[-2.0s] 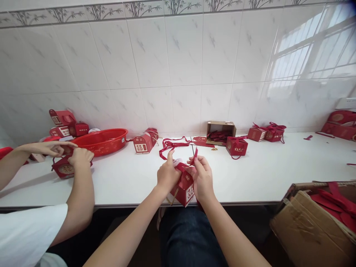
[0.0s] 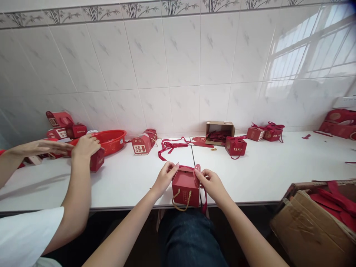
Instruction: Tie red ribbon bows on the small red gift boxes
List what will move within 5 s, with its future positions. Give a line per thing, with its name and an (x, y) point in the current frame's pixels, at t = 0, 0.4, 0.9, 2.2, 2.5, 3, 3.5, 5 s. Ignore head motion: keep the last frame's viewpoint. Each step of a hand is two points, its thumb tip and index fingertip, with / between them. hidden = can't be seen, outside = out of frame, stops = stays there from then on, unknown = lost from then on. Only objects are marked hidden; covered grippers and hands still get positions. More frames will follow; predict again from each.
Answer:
red satin ribbon: (198, 171) (189, 172) (188, 173) (176, 178) (186, 177) (187, 171) (195, 169) (187, 160)
left hand: (180, 164)/(177, 170) (184, 170)/(184, 170) (180, 171)/(175, 178) (169, 170)/(163, 183) (171, 174)/(162, 186) (160, 174)/(161, 182) (170, 186)/(173, 183) (173, 125)/(173, 126)
right hand: (195, 170)/(202, 180) (193, 173)/(191, 174) (201, 173)/(208, 184) (204, 177)/(208, 191) (206, 178)/(213, 191) (213, 173)/(213, 179) (208, 182)/(207, 183) (202, 122)/(202, 123)

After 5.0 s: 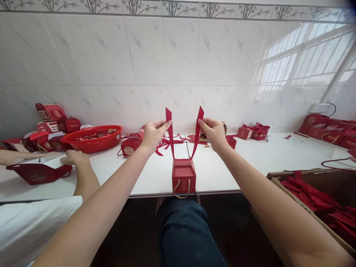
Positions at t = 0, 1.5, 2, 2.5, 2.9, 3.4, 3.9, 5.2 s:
red gift box with gold rope handles: (184, 177) (184, 177) (184, 177) (182, 178) (182, 177) (184, 178) (184, 179) (186, 185)
red satin ribbon: (184, 152) (184, 137) (178, 142) (181, 164) (181, 166) (184, 168) stops
left hand: (173, 121)/(172, 123) (183, 138)/(180, 128) (175, 136)/(175, 128) (143, 172)/(148, 170) (168, 163)/(165, 165) (179, 167)/(173, 166) (176, 168)/(170, 173) (183, 172)/(187, 174)
right hand: (198, 119)/(197, 121) (186, 133)/(184, 138) (188, 144)/(180, 142) (221, 164)/(221, 170) (205, 160)/(202, 159) (190, 168)/(189, 166) (197, 168)/(203, 171) (190, 176)/(191, 176)

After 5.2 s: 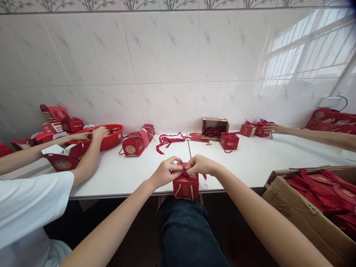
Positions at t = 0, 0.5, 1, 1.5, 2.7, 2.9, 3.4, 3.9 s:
red gift box with gold rope handles: (186, 184) (185, 183) (185, 182) (183, 181) (247, 142) stops
red satin ribbon: (185, 168) (183, 171) (182, 171) (182, 170) (248, 134) stops
red satin ribbon: (161, 145) (161, 145) (161, 145) (161, 145) (164, 145) (167, 146) (179, 175) (181, 177)
left hand: (182, 171)/(187, 173) (174, 169)/(175, 172) (173, 169)/(169, 172) (171, 167)/(169, 170) (167, 155)/(167, 156) (171, 159)/(173, 159) (155, 191)/(157, 188) (135, 190)/(133, 186)
right hand: (189, 175)/(191, 174) (197, 171)/(197, 171) (198, 173)/(202, 175) (191, 187)/(193, 162) (232, 147)/(248, 144) (207, 151)/(208, 151) (203, 158)/(200, 157) (220, 161)/(221, 160)

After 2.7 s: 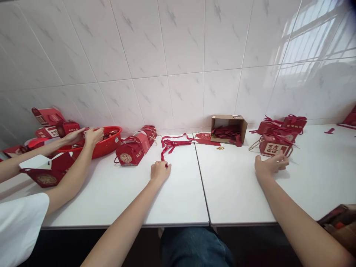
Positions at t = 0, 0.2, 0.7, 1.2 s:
red satin ribbon: (166, 151) (170, 154) (187, 211) (190, 210)
left hand: (170, 164)/(170, 164) (175, 171)/(178, 170) (150, 236)/(153, 232) (120, 234)/(119, 223)
right hand: (255, 154)/(278, 150) (224, 163)/(223, 160) (220, 178)/(215, 174) (244, 179)/(245, 175)

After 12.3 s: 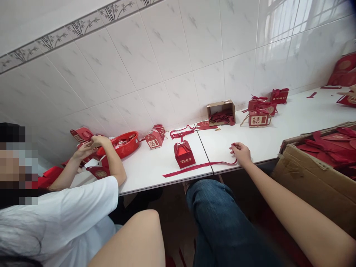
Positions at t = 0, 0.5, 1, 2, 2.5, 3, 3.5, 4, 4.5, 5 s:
red satin ribbon: (199, 166) (199, 166) (201, 165) (216, 158) (212, 155) (206, 150) (210, 155) (198, 141) (189, 150) (188, 151)
red gift box with red rope handles: (184, 155) (184, 155) (184, 155) (184, 156) (189, 159) (195, 163) (195, 163) (194, 162) (196, 163) (198, 165)
right hand: (231, 146)/(231, 146) (231, 146)/(231, 145) (231, 145)/(231, 145) (239, 134)/(241, 133) unknown

